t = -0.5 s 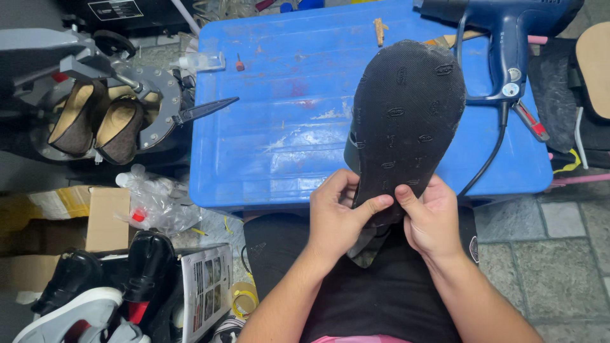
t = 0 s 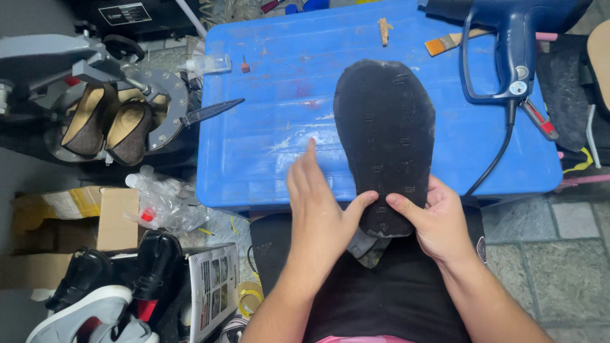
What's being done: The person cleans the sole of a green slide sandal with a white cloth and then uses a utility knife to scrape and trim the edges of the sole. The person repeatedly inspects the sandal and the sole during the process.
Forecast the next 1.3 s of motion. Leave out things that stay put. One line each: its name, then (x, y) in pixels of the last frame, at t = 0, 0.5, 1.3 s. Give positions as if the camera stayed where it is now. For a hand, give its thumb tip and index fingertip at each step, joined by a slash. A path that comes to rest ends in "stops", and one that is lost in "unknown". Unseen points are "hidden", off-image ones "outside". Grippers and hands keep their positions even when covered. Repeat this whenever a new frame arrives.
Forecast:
green slide sandal with black sole: (385, 150) (385, 176) (395, 181)
left hand: (371, 193)/(323, 150) (378, 189)/(369, 158) (377, 174)/(375, 153)
right hand: (393, 197)/(394, 175) (410, 220)/(400, 200) (416, 221)/(408, 204)

